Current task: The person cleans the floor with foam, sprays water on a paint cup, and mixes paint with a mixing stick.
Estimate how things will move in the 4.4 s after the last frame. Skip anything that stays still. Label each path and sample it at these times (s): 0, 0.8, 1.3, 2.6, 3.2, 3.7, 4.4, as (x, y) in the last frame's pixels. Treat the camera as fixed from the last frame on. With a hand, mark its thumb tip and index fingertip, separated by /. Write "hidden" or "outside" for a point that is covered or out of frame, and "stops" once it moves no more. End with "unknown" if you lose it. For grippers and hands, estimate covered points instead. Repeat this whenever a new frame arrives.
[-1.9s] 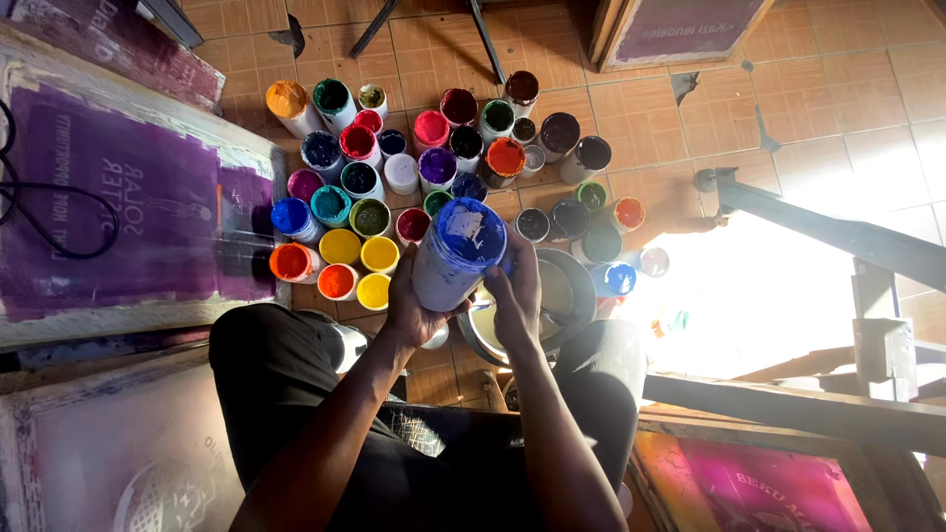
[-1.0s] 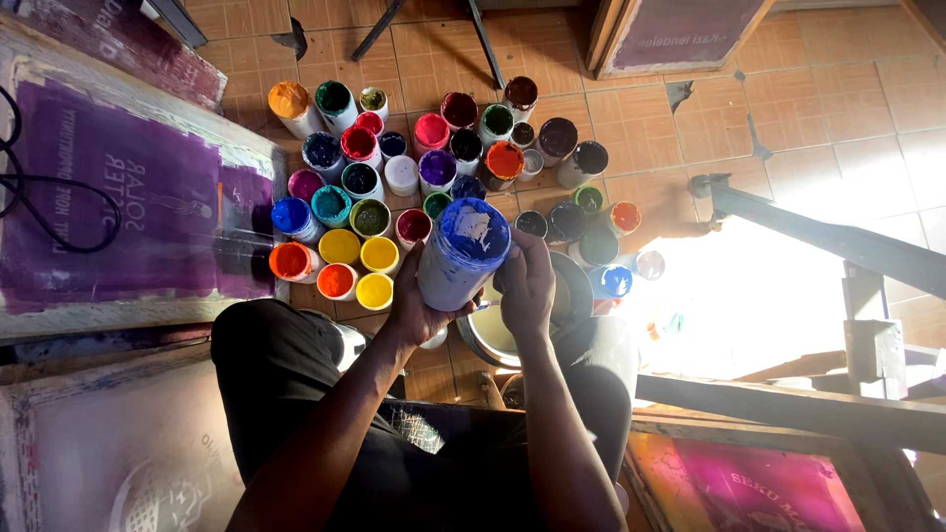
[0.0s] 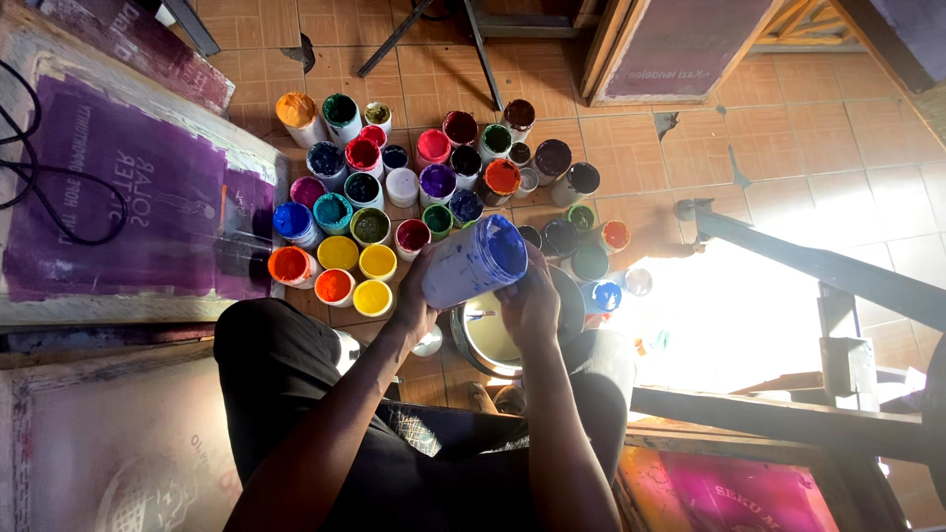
white cup of blue paint: (473, 262) (459, 256) (469, 259) (457, 238) (462, 247) stops
small blue-stained foam piece: hidden hidden (509, 307) (525, 256) (526, 270) stops
left hand: (423, 241)/(447, 248) (457, 290)/(403, 225) (404, 253)/(433, 241) (454, 264)/(407, 227) (467, 291)/(414, 237) stops
right hand: (518, 262)/(517, 242) (523, 264)/(511, 252) (513, 287)/(520, 235) (528, 259)/(520, 257) stops

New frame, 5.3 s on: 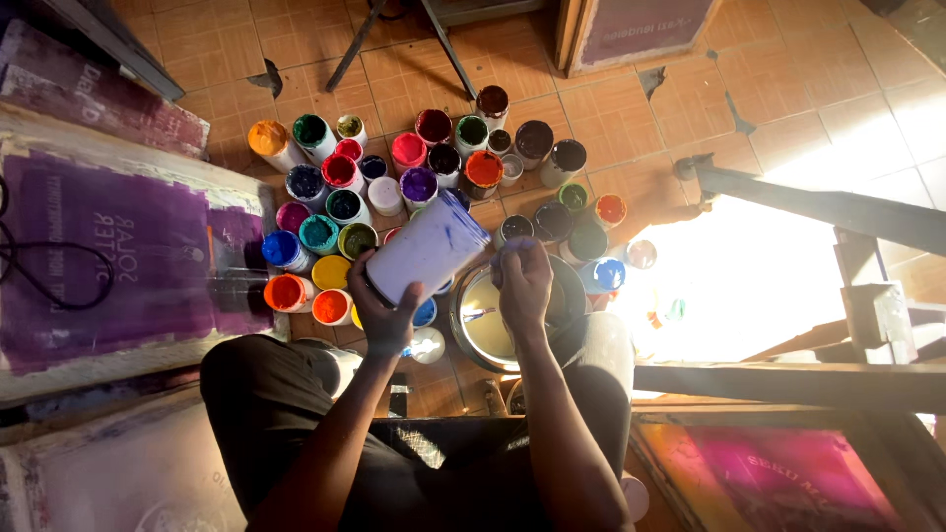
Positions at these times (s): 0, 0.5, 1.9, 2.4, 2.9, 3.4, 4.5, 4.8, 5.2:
white cup of blue paint: (427, 248) (430, 253) (439, 258) (440, 260) (443, 268) (442, 275) (439, 282) (449, 290) (451, 293)
small blue-stained foam piece: (511, 251) (499, 257) (511, 255) (503, 259) (511, 265) (507, 271) (511, 265) (505, 260) (495, 263)
left hand: (423, 286)/(372, 254) (431, 290)/(376, 247) (407, 266)/(396, 255) (417, 263)/(397, 246) (421, 272)/(403, 246) (403, 260)/(406, 251) (405, 258)/(432, 278) (418, 262)/(441, 285) (420, 263)/(443, 287)
right hand: (506, 255)/(504, 250) (494, 245)/(496, 244) (514, 251)/(508, 250) (490, 254)/(497, 247) (499, 268)/(501, 274) (500, 273)/(497, 280) (524, 257)/(520, 251) (488, 263)/(494, 251) (483, 261)/(487, 250)

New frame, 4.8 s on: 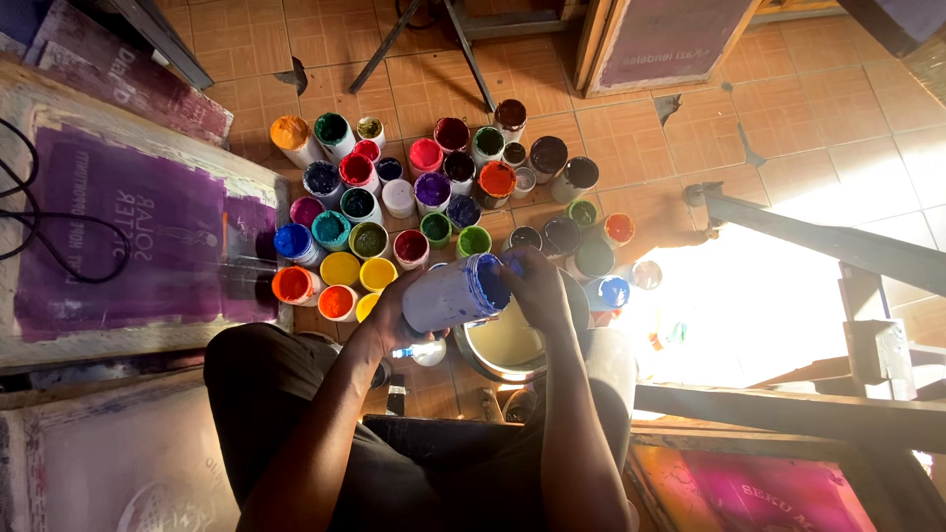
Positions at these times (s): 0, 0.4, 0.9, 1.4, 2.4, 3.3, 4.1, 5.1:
white cup of blue paint: (455, 293) (457, 296) (455, 293) (455, 294) (454, 289) (438, 279) stops
small blue-stained foam piece: (511, 266) (502, 268) (497, 271) (500, 274) hidden (500, 280) (492, 301) (498, 284)
left hand: (426, 263)/(447, 287) (429, 265)/(449, 289) (427, 265)/(446, 285) (427, 262)/(447, 283) (423, 260)/(439, 281) (402, 255)/(410, 259) (400, 255)/(397, 240) (396, 259)/(400, 253)
right hand: (495, 267)/(501, 257) (491, 265)/(495, 255) (492, 264)/(492, 262) (494, 262)/(494, 256) (522, 289)/(492, 261) (501, 296)/(491, 284) (470, 314)/(471, 304) (492, 283)/(490, 284)

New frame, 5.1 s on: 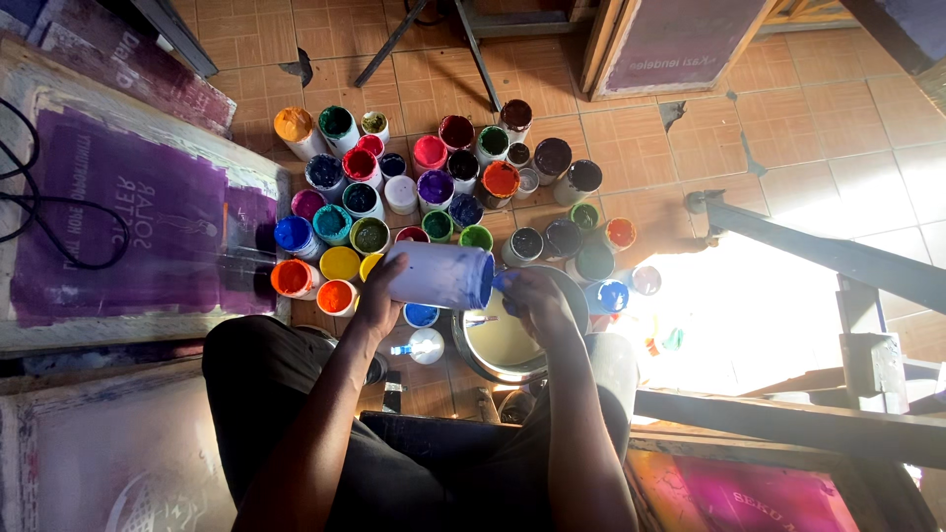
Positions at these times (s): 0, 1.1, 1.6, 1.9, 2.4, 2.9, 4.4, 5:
white cup of blue paint: (439, 276) (437, 261) (433, 262) (409, 246) (407, 248) (418, 259) (397, 252) (330, 249)
small blue-stained foam piece: (504, 282) (544, 278) (545, 270) (537, 279) hidden hidden hidden (534, 303)
left hand: (403, 253)/(405, 247) (391, 240)/(413, 249) (387, 240)/(416, 251) (358, 240)/(387, 248) (359, 249)/(402, 255) (375, 248)/(416, 256) (342, 248)/(384, 258) (286, 258)/(328, 255)
right hand: (498, 281)/(496, 281) (547, 248)/(542, 256) (541, 255)/(542, 262) (533, 273)/(538, 268) (514, 326)/(515, 327) (496, 341)/(498, 342) (532, 304)/(531, 313) (554, 301)/(545, 301)

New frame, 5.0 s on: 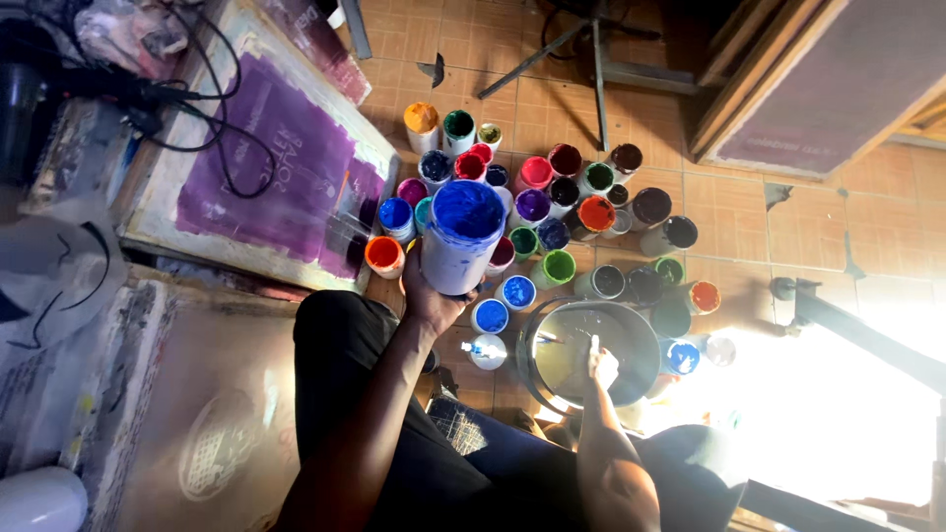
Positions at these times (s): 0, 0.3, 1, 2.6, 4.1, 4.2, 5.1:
white cup of blue paint: (460, 236) (480, 240) (532, 257) (617, 351) (609, 235) (613, 233) (633, 238)
small blue-stained foam piece: (594, 344) (594, 350) (590, 338) hidden (618, 366) (613, 373) (608, 380)
left hand: (420, 234)/(455, 242) (439, 239)/(472, 245) (489, 244)/(513, 258) (591, 326)/(608, 318) (602, 255)/(607, 221) (602, 254)/(610, 220) (579, 254)/(582, 234)
right hand: (616, 348)/(607, 346) (583, 359)/(584, 360) (593, 334)/(593, 329) (594, 358)/(600, 353) (616, 361)/(627, 368) (612, 370)/(623, 377) (600, 378)/(608, 385)

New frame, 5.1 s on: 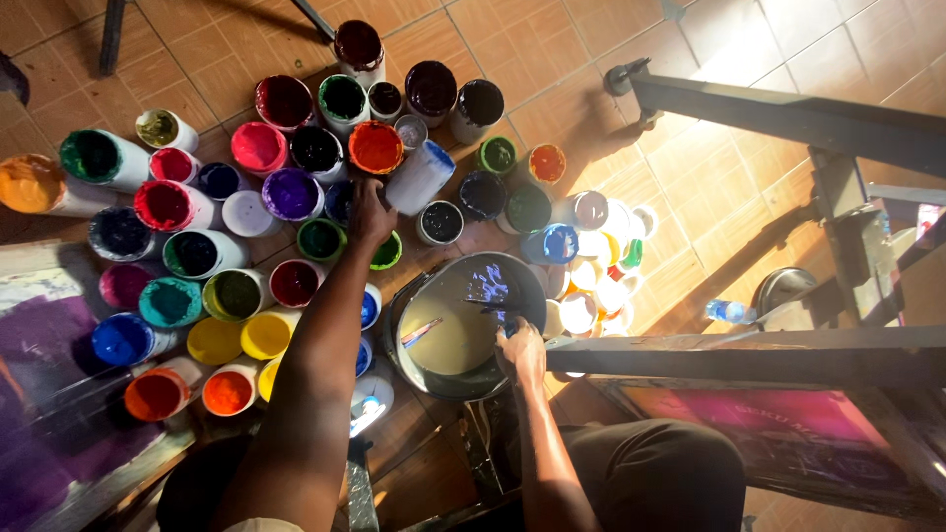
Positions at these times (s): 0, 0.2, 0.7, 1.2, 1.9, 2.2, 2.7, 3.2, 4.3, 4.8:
white cup of blue paint: (420, 177) (420, 177) (420, 177) (447, 158) (442, 162) (445, 165) (431, 171) (403, 200) stops
small blue-stained foam piece: (510, 322) (497, 322) (491, 318) (491, 312) (483, 321) (481, 321) (481, 321) (483, 327) hidden hidden
dark foam scrap: (378, 192) (368, 195) (460, 300) (437, 324) (437, 324) (437, 324) (437, 324) (437, 324) hidden hidden
left hand: (394, 209)/(380, 186) (377, 204)/(365, 180) (463, 302)/(459, 288) (440, 172)/(422, 157) (446, 187)/(429, 145) (440, 192)/(435, 130) (437, 197)/(416, 147) (395, 227)/(383, 192) (438, 386)/(416, 368) (433, 357)/(413, 346)
right hand: (501, 329)/(513, 324) (491, 326)/(505, 319) (484, 324)/(495, 316) (484, 310)/(494, 308) (472, 323)/(482, 315) (472, 321)/(482, 316) (473, 319)/(480, 314) (474, 333)/(482, 322) (456, 339)/(458, 337) (432, 331)/(429, 321)

